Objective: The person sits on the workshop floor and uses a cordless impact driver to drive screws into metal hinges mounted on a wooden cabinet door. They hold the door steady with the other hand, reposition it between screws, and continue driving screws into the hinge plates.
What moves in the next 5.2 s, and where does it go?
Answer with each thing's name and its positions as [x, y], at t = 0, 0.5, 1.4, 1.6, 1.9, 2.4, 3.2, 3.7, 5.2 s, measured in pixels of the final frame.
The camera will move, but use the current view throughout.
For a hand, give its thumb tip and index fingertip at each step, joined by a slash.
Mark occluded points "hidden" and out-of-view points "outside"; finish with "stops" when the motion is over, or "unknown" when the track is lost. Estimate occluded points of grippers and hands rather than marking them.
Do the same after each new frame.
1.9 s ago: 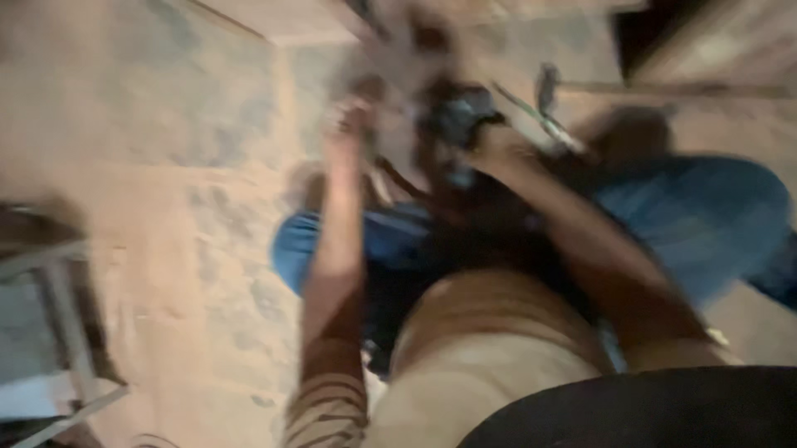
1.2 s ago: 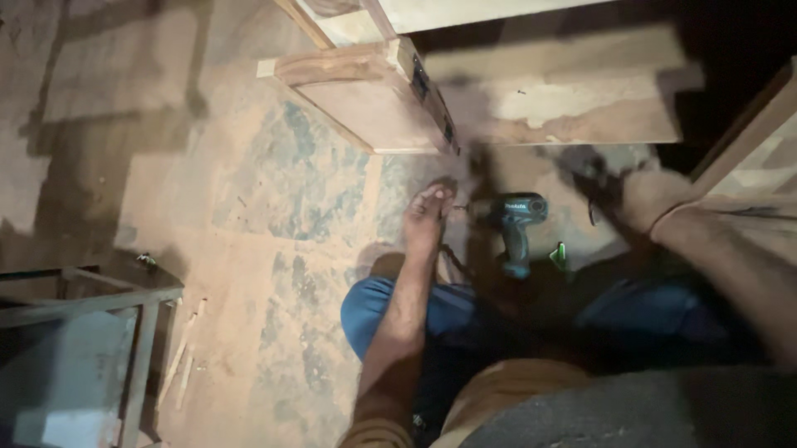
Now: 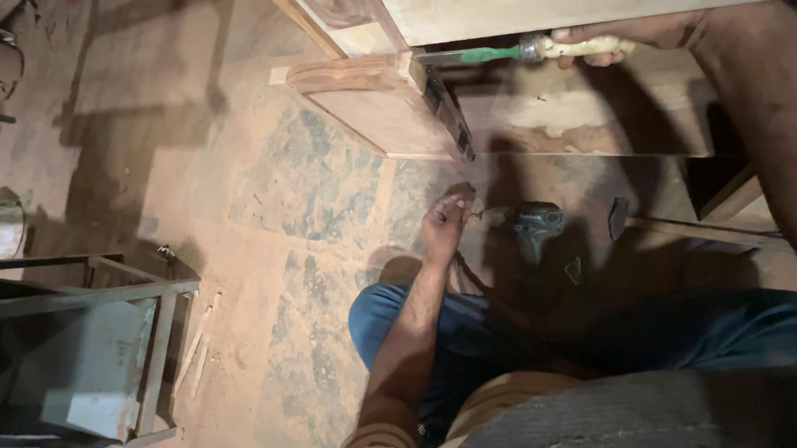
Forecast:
blue Makita impact driver: [532, 224] [532, 224] [532, 224] [532, 224] [532, 224] [532, 224] [532, 224] [526, 224] [522, 191]
green chisel with wooden handle: [528, 50] [503, 68] [500, 65] [498, 62] [492, 65] [472, 52] [426, 46] stops
left hand: [460, 204]/[463, 198] [466, 204]/[469, 199] [479, 184]/[481, 173] [504, 141]/[507, 130] [495, 127]/[496, 117] [478, 86]/[479, 81] [441, 211]/[440, 204] [435, 198]/[434, 191] [419, 161]/[421, 153]
right hand: [567, 18]/[578, 27] [532, 73]/[525, 75] [549, 80]/[539, 72] [556, 79]/[551, 70] [524, 82]/[540, 66] [522, 81]/[527, 25] [515, 130]/[518, 93] [523, 204]/[531, 181] [517, 206]/[511, 193]

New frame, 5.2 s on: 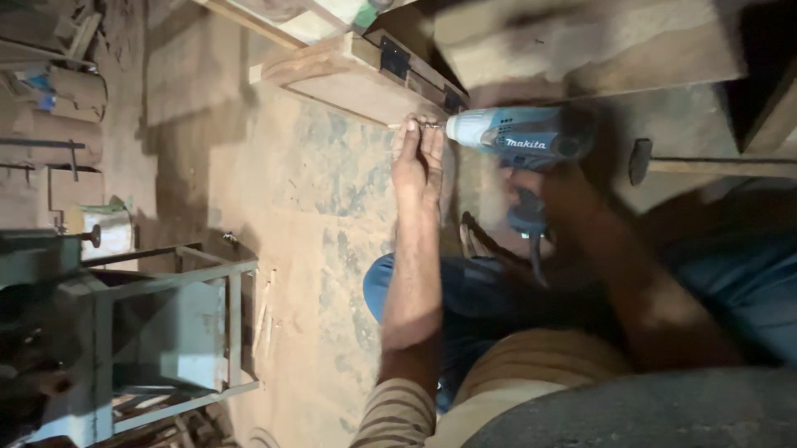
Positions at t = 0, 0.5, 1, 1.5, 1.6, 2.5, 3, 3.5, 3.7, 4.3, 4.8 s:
blue Makita impact driver: [526, 142] [532, 136] [521, 144] [520, 78] [512, 54] [503, 29] [499, 30] [495, 58] [499, 52] [494, 53] [497, 61]
green chisel with wooden handle: [371, 10] [371, 10] [371, 10] [371, 10] [371, 10] [371, 10] [371, 10] outside outside outside outside
small metal screw: [423, 123] [427, 106] [425, 100] [409, 57] [399, 49] [390, 45] [391, 28] hidden hidden hidden hidden
left hand: [411, 127]/[413, 118] [415, 109]/[415, 100] [413, 99]/[414, 98] [406, 65]/[406, 49] [403, 59]/[396, 43] [400, 54]/[390, 44] [345, 91]/[333, 80] outside outside outside [380, 19]/outside
right hand: [502, 162]/[496, 148] [514, 160]/[514, 155] [511, 165]/[509, 150] [508, 111]/[507, 107] [496, 82]/[493, 85] [516, 40]/[504, 36] [505, 26]/[500, 28] [495, 95]/[496, 101] [492, 99]/[495, 108] [503, 60]/[501, 65] [531, 119]/[526, 120]

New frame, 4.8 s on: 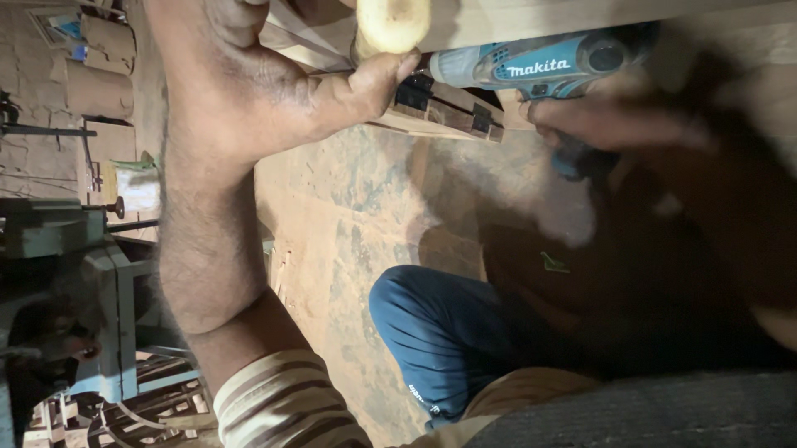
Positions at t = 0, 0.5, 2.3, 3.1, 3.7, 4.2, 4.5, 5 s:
blue Makita impact driver: [542, 70] [541, 77] [580, 219] [609, 123] [567, 101] stops
green chisel with wooden handle: [389, 30] [390, 36] hidden [438, 204] stops
wooden cabinet door with hinges: [408, 117] [408, 117] [408, 117] [408, 117] [311, 140] stops
right hand: [574, 172]/[567, 170] [534, 126]/[530, 123] [547, 229]/[555, 223] [574, 166]/[570, 147] [535, 142]/[531, 132] stops

